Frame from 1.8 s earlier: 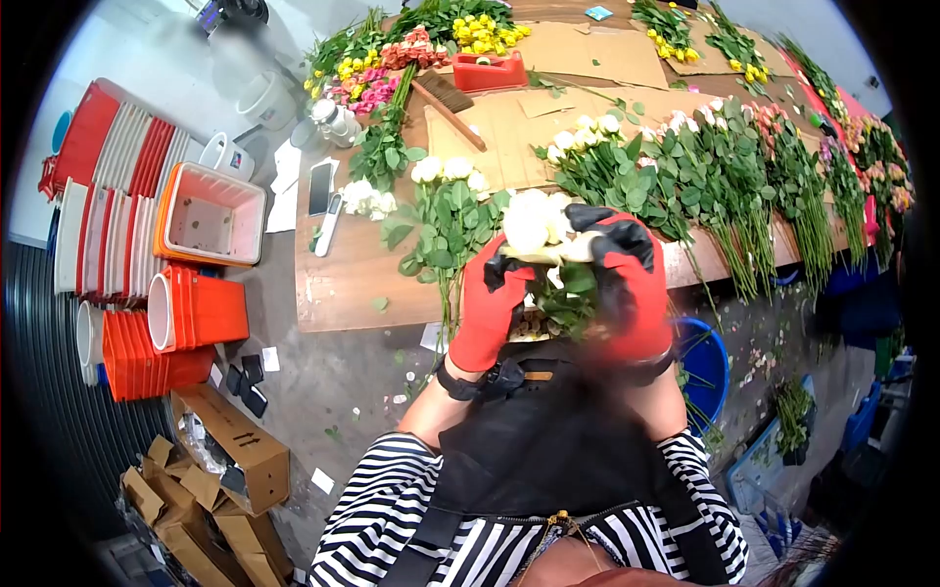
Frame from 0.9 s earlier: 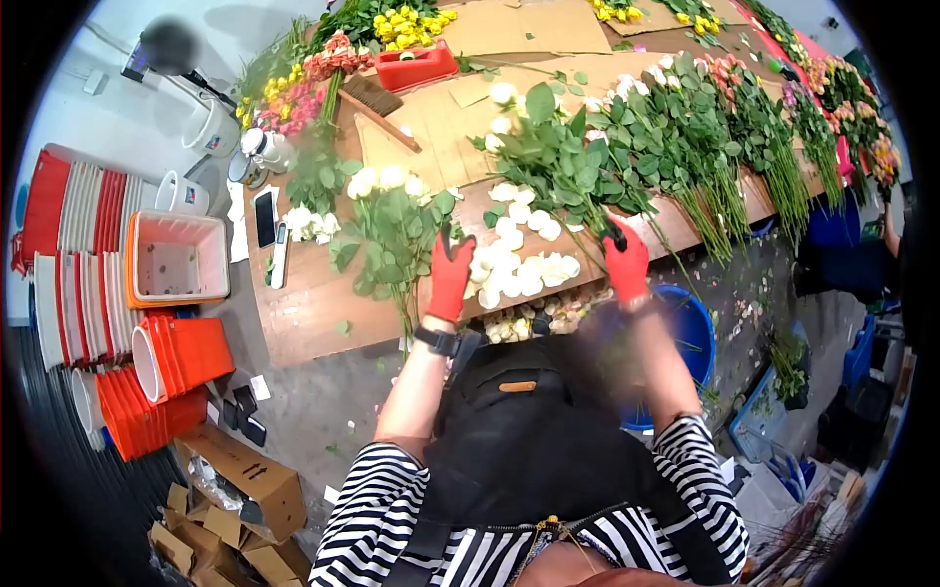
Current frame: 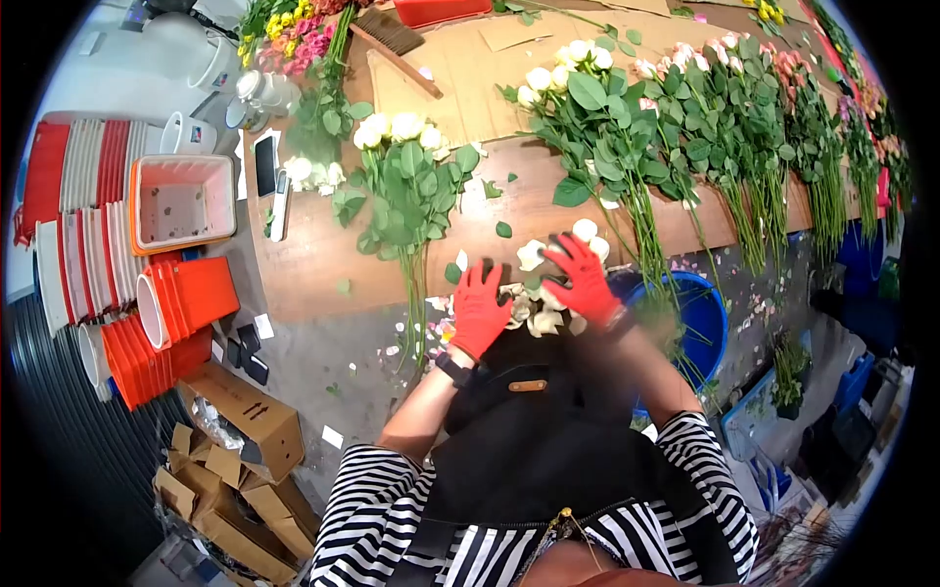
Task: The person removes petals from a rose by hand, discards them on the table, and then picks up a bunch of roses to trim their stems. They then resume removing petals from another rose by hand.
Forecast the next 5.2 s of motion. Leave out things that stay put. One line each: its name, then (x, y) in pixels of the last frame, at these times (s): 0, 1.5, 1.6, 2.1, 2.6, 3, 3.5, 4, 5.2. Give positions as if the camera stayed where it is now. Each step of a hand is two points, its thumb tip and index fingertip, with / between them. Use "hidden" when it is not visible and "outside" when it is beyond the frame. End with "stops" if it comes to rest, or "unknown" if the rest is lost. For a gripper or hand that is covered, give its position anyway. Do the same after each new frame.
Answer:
white rose: hidden (463, 176) (432, 226) (488, 239) (500, 315) (473, 289) (476, 321) (464, 297) (473, 308)
left hand: (510, 304)/(501, 264) (389, 275)/(367, 239) (411, 279)/(394, 235) (455, 309)/(446, 246) (501, 335)/(469, 277) (473, 342)/(457, 276) (508, 339)/(455, 281) (459, 335)/(458, 292) (469, 341)/(423, 309)
right hand: (546, 284)/(544, 251) (518, 285)/(507, 252) (526, 299)/(510, 270) (542, 327)/(532, 294) (536, 371)/(558, 344) (620, 337)/(597, 288) (519, 374)/(539, 325) (567, 289)/(588, 235) (602, 373)/(616, 320)

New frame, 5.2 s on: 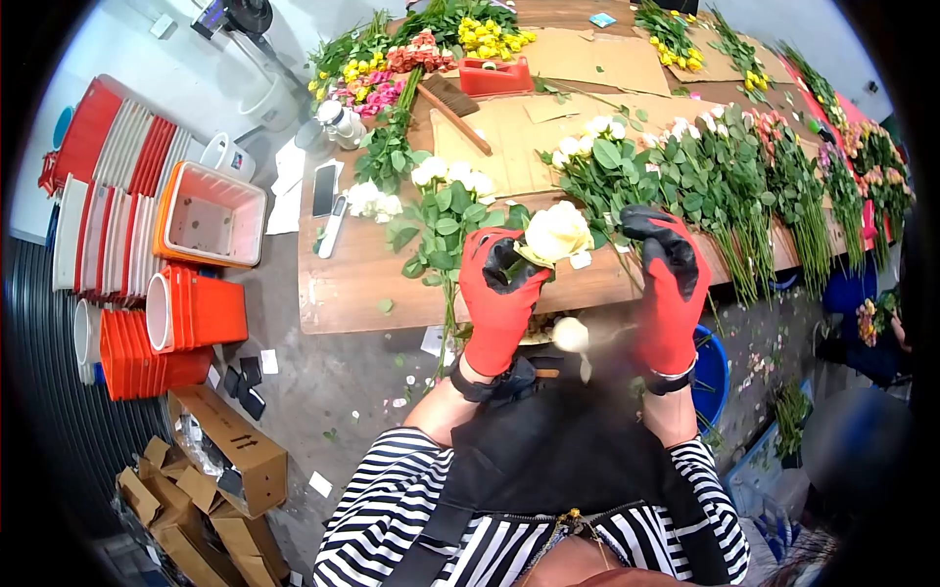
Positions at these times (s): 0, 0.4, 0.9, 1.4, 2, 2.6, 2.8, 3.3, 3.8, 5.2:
white rose: (552, 242) (561, 242) (567, 236) (561, 236) (544, 236) (558, 246) (553, 246) (502, 238) (498, 196) hidden
bunch of white roses: (446, 226) (446, 226) (446, 226) (446, 226) (446, 226) (446, 226) (446, 226) (446, 226) (446, 226) (486, 209)
left hand: (545, 271)/(519, 241) (554, 269)/(523, 243) (563, 269)/(538, 244) (555, 265)/(525, 240) (546, 263)/(528, 239) (551, 276)/(527, 248) (545, 271)/(529, 255) (491, 253)/(486, 229) (446, 235)/(435, 213) (501, 288)/(501, 275)
right hand: (641, 260)/(644, 225) (575, 262)/(599, 226) (603, 264)/(612, 232) (577, 260)/(599, 219) (581, 319)/(592, 285) (582, 271)/(603, 249) (586, 282)/(606, 256) (603, 307)/(608, 258) (616, 306)/(613, 279) (498, 258)/(506, 242)

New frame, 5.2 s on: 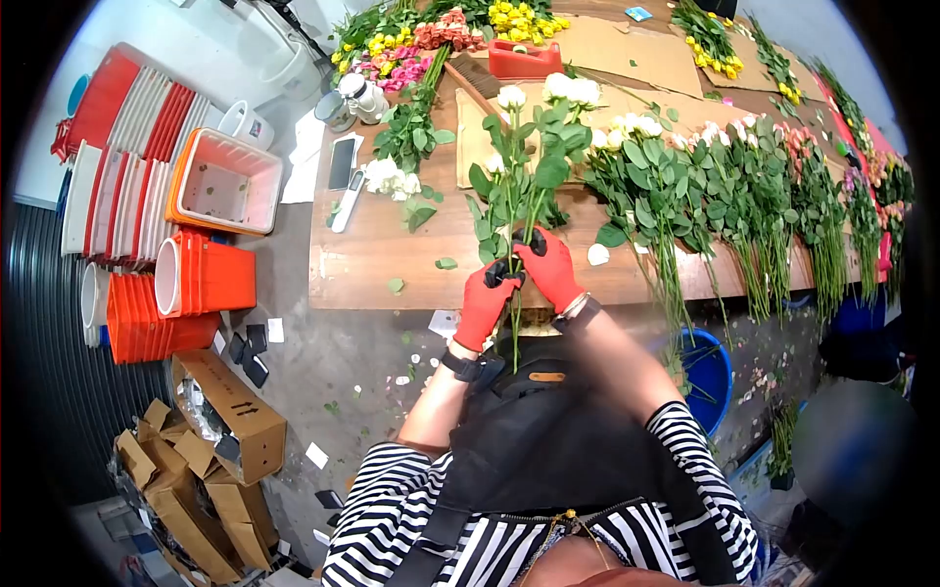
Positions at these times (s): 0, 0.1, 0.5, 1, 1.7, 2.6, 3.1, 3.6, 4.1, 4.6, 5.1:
white rose: (555, 147) (562, 148) (585, 140) (547, 133) (596, 227) (589, 242) (583, 248) (560, 231) (574, 238) (574, 237) (543, 224)
bunch of white roses: (508, 198) (507, 196) (487, 203) stops
left hand: (517, 281)/(517, 268) (515, 276)/(517, 264) (495, 273)/(484, 270) (507, 136)/(510, 109) (577, 267)/(562, 231) (577, 283)/(561, 240) (579, 281)/(551, 243) (560, 263)/(551, 227) (564, 267)/(541, 242) (560, 268)/(560, 245) (535, 259)/(538, 232)
right hand: (516, 249)/(525, 233) (525, 242)/(530, 232) (569, 225)/(577, 210) (567, 269)/(564, 251) (610, 264)/(646, 222) (614, 275)/(633, 241) (618, 269)/(639, 229) (625, 265)/(635, 228) (591, 269)/(615, 237) (603, 273)/(618, 245) (655, 296)/(654, 270)

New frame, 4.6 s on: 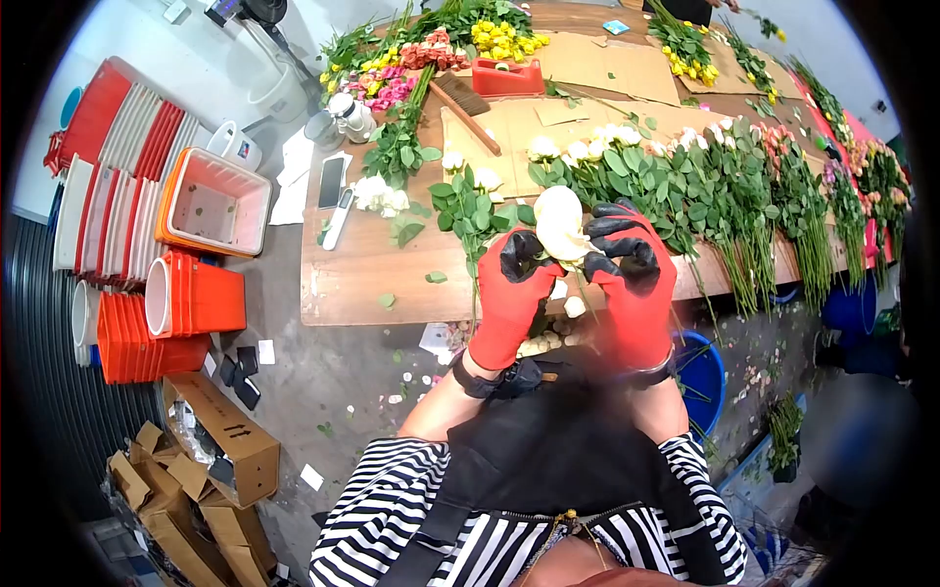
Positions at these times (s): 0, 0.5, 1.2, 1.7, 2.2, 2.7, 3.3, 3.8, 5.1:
white rose: (560, 235) (530, 225) (553, 234) (572, 246) (550, 228) (566, 239) (541, 231) (563, 233) (543, 227)
left hand: (547, 266)/(547, 244) (524, 258)/(525, 233) (547, 266)/(542, 240) (559, 276)/(545, 242) (540, 264)/(539, 245) (543, 273)/(536, 243) (531, 254)/(544, 236) (542, 268)/(542, 242) (530, 254)/(544, 235)
right hand: (588, 265)/(600, 238) (638, 282)/(636, 259) (635, 260)/(623, 232) (590, 257)/(612, 229) (577, 304)/(597, 281) (600, 252)/(612, 206) (657, 268)/(638, 233) (587, 257)/(612, 221) (612, 258)/(629, 216)

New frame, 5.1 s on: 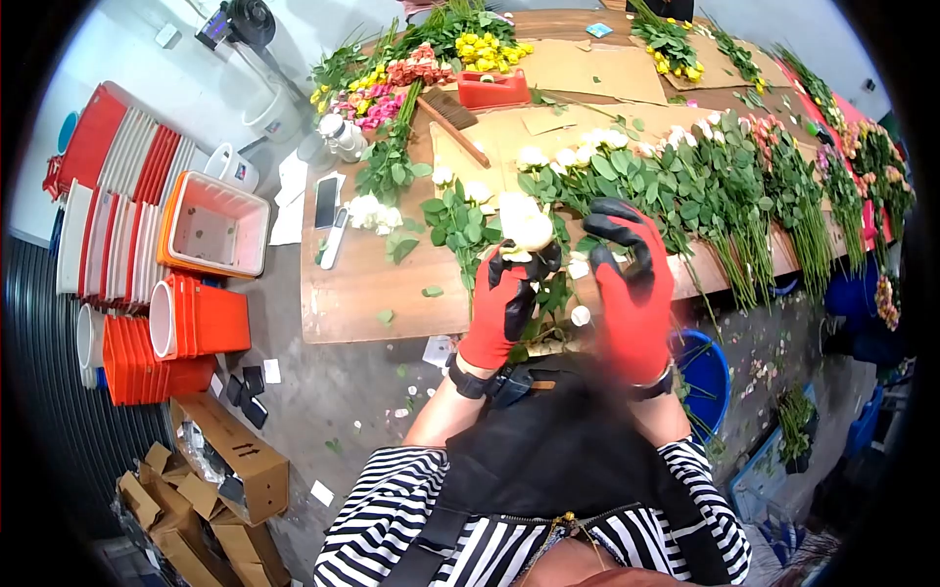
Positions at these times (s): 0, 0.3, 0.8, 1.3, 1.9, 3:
white rose: (526, 238) (543, 253) (505, 241) (576, 190) hidden hidden
white rose: (540, 176) (540, 176) (540, 176) (540, 176) (540, 176) (545, 253)
left hand: (514, 265)/(527, 245) (540, 277)/(537, 247) (489, 257)/(493, 237) (472, 245)/(473, 229) (498, 301)/(485, 289) (532, 274)/(532, 253)
right hand: (589, 265)/(603, 222) (566, 268)/(584, 229) (597, 277)/(604, 236) (624, 285)/(627, 264) (576, 297)/(584, 284) (621, 305)/(629, 277)

